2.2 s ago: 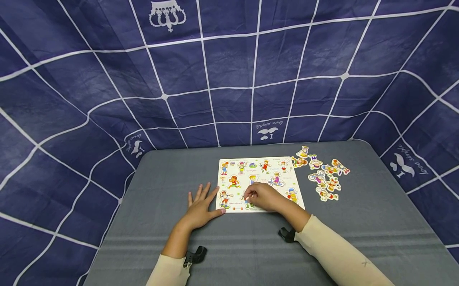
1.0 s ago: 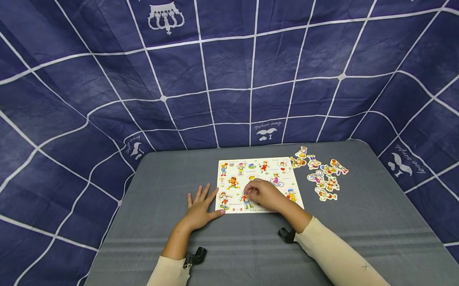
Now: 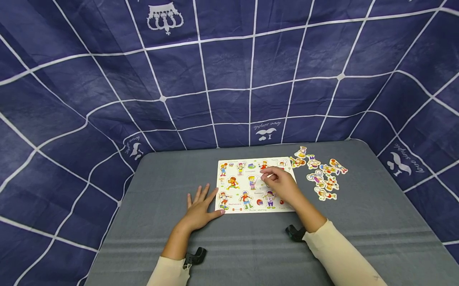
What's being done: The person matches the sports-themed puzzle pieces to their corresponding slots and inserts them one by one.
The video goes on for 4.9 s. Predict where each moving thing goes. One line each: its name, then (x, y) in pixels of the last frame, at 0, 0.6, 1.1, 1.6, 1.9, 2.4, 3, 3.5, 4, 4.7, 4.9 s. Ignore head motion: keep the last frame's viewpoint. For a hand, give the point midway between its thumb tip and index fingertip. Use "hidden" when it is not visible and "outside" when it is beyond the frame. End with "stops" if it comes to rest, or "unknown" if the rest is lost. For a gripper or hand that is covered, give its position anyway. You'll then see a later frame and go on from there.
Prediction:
bicycle rider puzzle piece: (316, 177) (316, 177) (316, 177) (316, 177) (316, 177) (316, 177) (316, 177) (313, 176) (312, 175) (308, 172) (305, 172)
right hand: (259, 177) (274, 173) (287, 170) (302, 168) (313, 169) (320, 173) (318, 180) (318, 180) (317, 177) (311, 173) (308, 173)

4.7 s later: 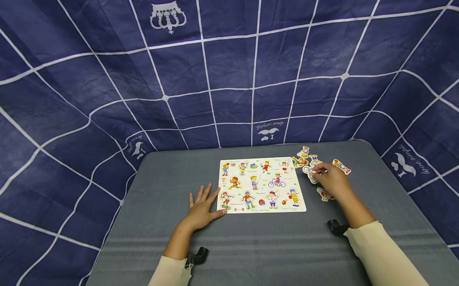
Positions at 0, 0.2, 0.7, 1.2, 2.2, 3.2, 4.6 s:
bicycle rider puzzle piece: (311, 172) (309, 173) (301, 174) (292, 177) (277, 183) stops
right hand: (314, 174) (311, 174) (302, 175) (291, 178) (277, 183) (275, 182) (288, 172)

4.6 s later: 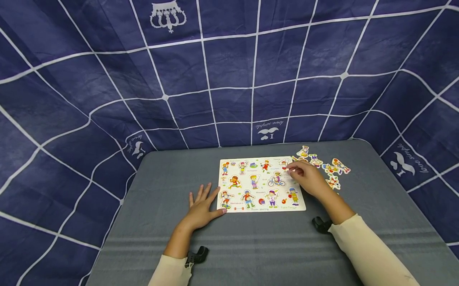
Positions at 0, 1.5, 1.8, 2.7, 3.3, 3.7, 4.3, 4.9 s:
red-and-white athlete puzzle piece: (327, 194) (327, 194) (327, 194) (327, 194) (326, 193) (325, 192) (318, 188) (308, 180)
right hand: (287, 171) (323, 179) (328, 184) (329, 196) (329, 196) (327, 196) (318, 191) (308, 184)

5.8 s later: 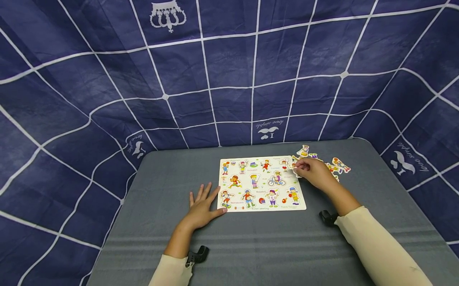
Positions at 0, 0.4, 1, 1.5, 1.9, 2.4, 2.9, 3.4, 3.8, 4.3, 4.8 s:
red-and-white athlete puzzle piece: (296, 169) (291, 166) (287, 164) stops
right hand: (295, 170) (290, 165) (285, 163) (283, 165) (282, 165) (283, 165) (287, 162) (294, 162) (302, 163) (315, 164) (327, 170)

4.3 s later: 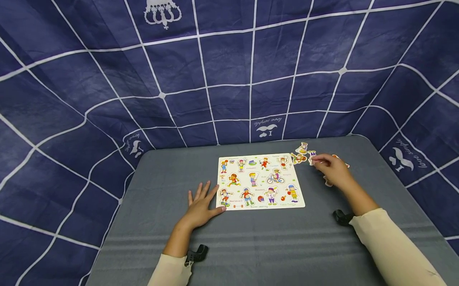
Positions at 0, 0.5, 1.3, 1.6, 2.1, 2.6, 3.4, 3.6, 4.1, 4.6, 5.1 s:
soccer player puzzle piece: (328, 182) (328, 182) (328, 182) (331, 180) (325, 178) (317, 176) (305, 173) (300, 171) (291, 168) (283, 166) (276, 164)
right hand: (313, 161) (326, 168) (329, 180) (330, 180) (325, 178) (318, 175) (306, 172) (301, 170) (291, 167) (282, 164) (274, 161)

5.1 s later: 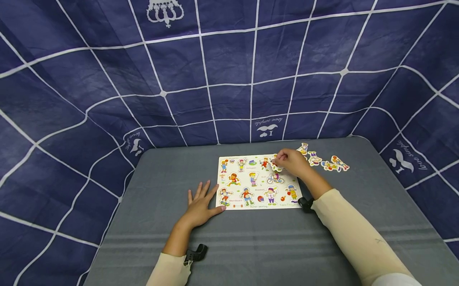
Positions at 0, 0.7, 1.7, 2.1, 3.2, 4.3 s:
soccer player puzzle piece: (276, 164) (267, 164) stops
right hand: (274, 161) (265, 161) (263, 163) (263, 164) (271, 159) (295, 160)

